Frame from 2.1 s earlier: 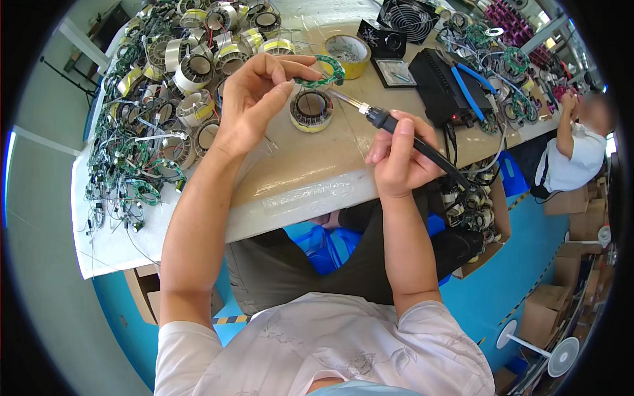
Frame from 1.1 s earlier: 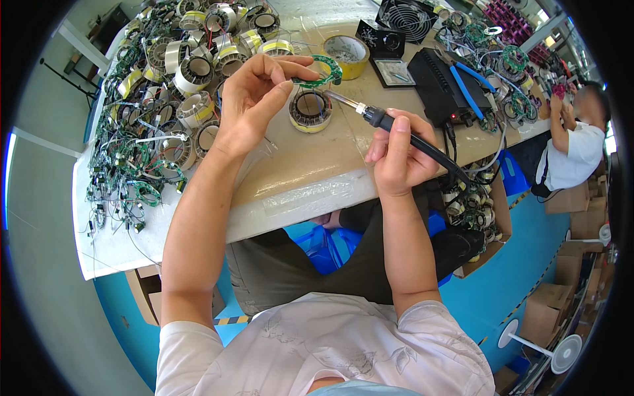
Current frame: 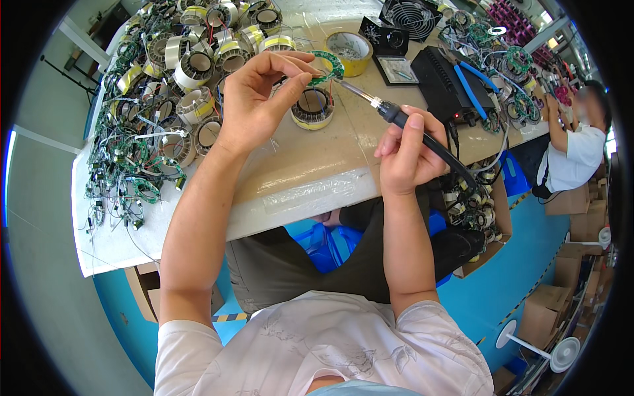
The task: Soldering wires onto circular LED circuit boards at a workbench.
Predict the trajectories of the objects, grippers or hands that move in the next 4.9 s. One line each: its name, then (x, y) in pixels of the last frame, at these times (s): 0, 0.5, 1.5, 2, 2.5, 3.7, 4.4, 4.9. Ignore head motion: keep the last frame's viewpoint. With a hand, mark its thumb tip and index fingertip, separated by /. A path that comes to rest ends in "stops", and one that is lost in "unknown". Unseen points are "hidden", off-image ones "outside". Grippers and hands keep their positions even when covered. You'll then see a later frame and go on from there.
black-handled soldering iron: (395, 115) (395, 116) (397, 115) (432, 77) (405, 48) stops
green ring circuit board: (321, 67) (320, 68) (321, 68) (322, 71) (316, 69) (552, 49) hidden hidden
motor stator with yellow tape: (312, 108) (312, 108) (312, 108) (312, 108) (312, 108) (548, 63) hidden hidden
motor stator with yellow tape: (277, 46) (277, 46) (277, 46) (277, 46) (277, 46) (277, 46) (277, 46) (314, 13)
thin solder wire: (308, 73) (309, 74) (308, 73) (307, 78) (301, 74) (290, 68) (356, 145) (360, 146)
left hand: (307, 79)/(305, 77) (306, 80)/(306, 78) (305, 80)/(303, 77) (304, 83)/(301, 82) (299, 75)/(296, 74) (287, 69)/(281, 72) (329, 134)/(344, 141) (342, 149)/(356, 155)
right hand: (417, 117)/(406, 108) (409, 118)/(406, 111) (410, 118)/(406, 111) (440, 77)/(436, 77) (368, 80)/(364, 82) (553, 51)/(553, 61) outside (324, 22)/(330, 19)

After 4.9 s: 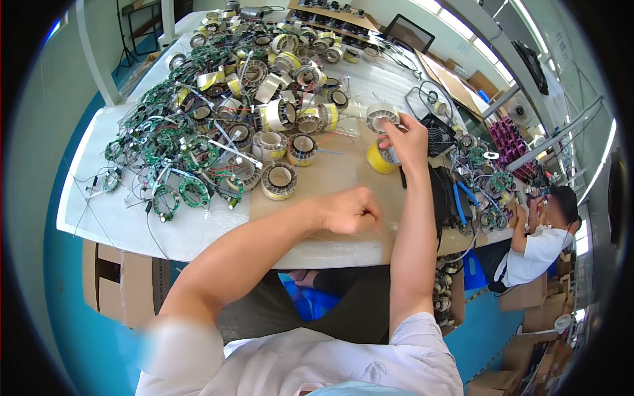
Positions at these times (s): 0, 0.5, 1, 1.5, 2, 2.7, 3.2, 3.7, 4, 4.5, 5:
motor stator with yellow tape: (381, 118) (349, 156) (352, 163) (348, 169) stops
green ring circuit board: hidden hidden hidden (198, 127) (203, 29) (355, 129) (375, 132) (356, 165) (348, 142) (352, 138) (366, 146)
thin solder wire: (378, 224) hidden hidden hidden hidden (282, 236) (301, 197) (314, 169) hidden hidden hidden
left hand: (366, 222)/(373, 230) (366, 212)/(381, 218) (198, 116)/(186, 112) (196, 140)/(189, 132) (185, 38)/(194, 42) (343, 103)/(339, 136) (346, 63)/(335, 65) (348, 145)/(353, 140) (336, 124)/(339, 114) (335, 128)/(345, 117) (348, 147)/(360, 127)
right hand: (380, 123)/(382, 121) (347, 166)/(349, 151) (349, 176)/(353, 164) (346, 182)/(351, 167) (346, 183)/(353, 167) (360, 161)/(376, 137) (389, 145)/(385, 135) (381, 143)/(380, 129) (364, 161)/(363, 144) (355, 169)/(362, 152) (364, 147)/(365, 132)

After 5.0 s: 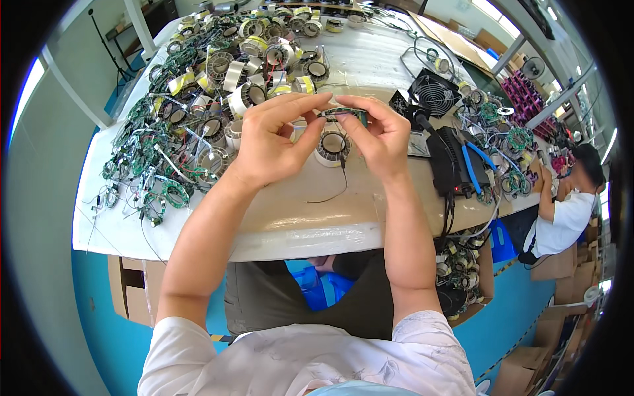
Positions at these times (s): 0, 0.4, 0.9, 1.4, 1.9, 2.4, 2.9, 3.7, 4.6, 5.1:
green ring circuit board: (343, 116) (347, 107) (345, 109) (340, 111) (342, 117) (355, 134) (330, 85) (352, 74) (351, 80) (344, 85)
left hand: (320, 120)/(329, 95) (317, 114)/(317, 97) (321, 116)/(314, 111) (324, 127)/(321, 121) (316, 118)/(311, 105) (339, 144)/(344, 128) (315, 104)/(312, 93) (252, 68)/(291, 76) (250, 84)/(271, 79) (276, 100)/(285, 96)
right hand: (343, 118)/(341, 101) (348, 107)/(348, 96) (346, 106)/(346, 98) (340, 111)/(339, 99) (347, 115)/(344, 101) (354, 134)/(346, 114) (322, 125)/(325, 115) (329, 113)/(327, 108) (326, 115)/(327, 114) (326, 114)/(328, 113)

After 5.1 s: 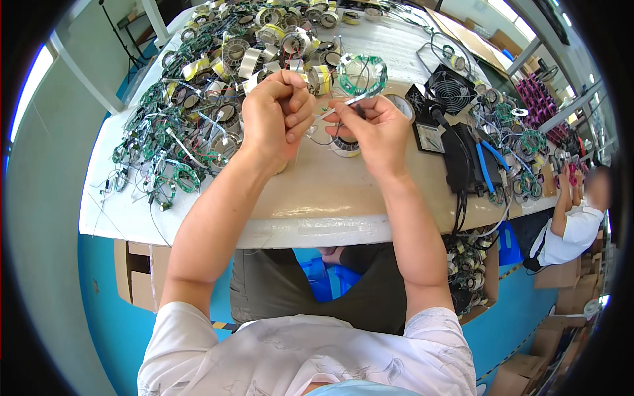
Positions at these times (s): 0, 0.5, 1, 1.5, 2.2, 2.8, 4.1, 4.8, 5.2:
motor stator with yellow tape: (347, 141) (347, 141) (347, 141) (347, 141) (347, 141) (347, 141) (378, 159) (355, 165) (355, 165)
green ring circuit board: (362, 75) (338, 122) (386, 80) (351, 64) (303, 73) (324, 109) (349, 86) (351, 119) (346, 100)
thin solder wire: hidden hidden hidden hidden hidden hidden hidden (331, 121) (301, 92)
left hand: (293, 87)/(302, 84) (266, 80)/(272, 76) (303, 91)/(308, 87) (250, 81)/(282, 85) (292, 71)/(299, 72) (316, 100)/(321, 98) (331, 105)/(338, 82) (346, 121)/(340, 105) (331, 110)/(329, 93)
right hand: (343, 103)/(345, 103) (326, 130)/(331, 119) (353, 99)/(356, 97) (362, 108)/(343, 94) (318, 144)/(305, 159) (390, 92)/(374, 102) (393, 172)/(363, 144) (364, 150)/(361, 137) (347, 120)/(344, 116)

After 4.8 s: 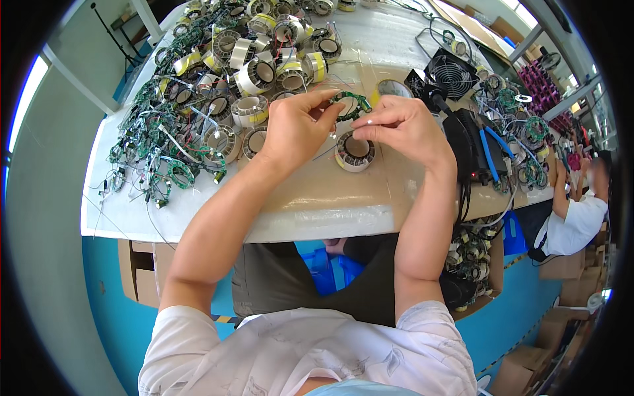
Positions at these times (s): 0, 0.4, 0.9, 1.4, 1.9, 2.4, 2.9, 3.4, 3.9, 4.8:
green ring circuit board: (347, 106) (341, 86) (338, 91) (333, 94) (335, 98) (338, 95) (338, 92) (341, 93) (339, 96) (342, 91)
thin solder wire: (326, 109) (293, 80) hidden hidden hidden hidden hidden hidden hidden hidden
left hand: (341, 109)/(335, 92) (325, 98)/(322, 80) (323, 99)/(324, 79) (323, 103)/(327, 84) (325, 108)/(331, 89) (323, 106)/(329, 85) (323, 105)/(326, 87) (324, 108)/(329, 90) (322, 105)/(325, 89) (333, 98)/(330, 92)
right hand: (361, 138)/(357, 124) (342, 107)/(339, 104) (337, 97)/(333, 93) (338, 106)/(338, 96) (336, 106)/(339, 100) (334, 107)/(337, 101) (335, 106)/(340, 103) (332, 109)/(339, 105) (389, 90)/(392, 87) (344, 145)/(338, 135)

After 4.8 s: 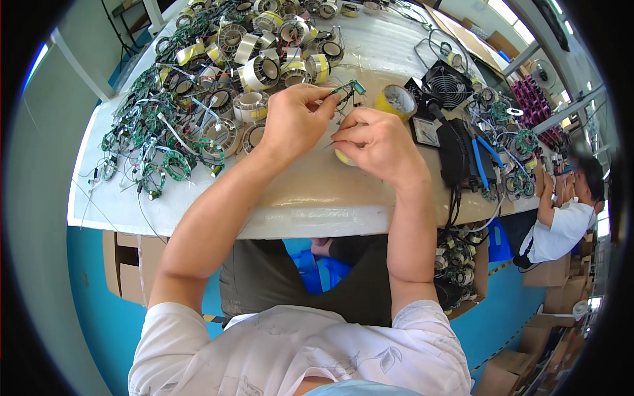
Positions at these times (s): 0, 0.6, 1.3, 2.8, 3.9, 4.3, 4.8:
motor stator with yellow tape: (349, 150) (366, 122) (349, 134) (356, 139) (352, 136) (358, 124) (345, 134)
green ring circuit board: (344, 94) (368, 74) (355, 91) (360, 93) (355, 87) (357, 83) (354, 95)
left hand: (335, 100)/(332, 94) (355, 81)/(363, 70) (343, 93)/(345, 86) (351, 96)/(351, 86) (348, 92)/(347, 85) (351, 94)/(352, 84) (343, 107)/(355, 98)
right hand: (342, 147)/(337, 137) (385, 94)/(372, 99) (355, 101)/(352, 102) (355, 108)/(352, 104) (360, 95)/(364, 93) (364, 92)/(366, 91) (366, 112)/(364, 113)

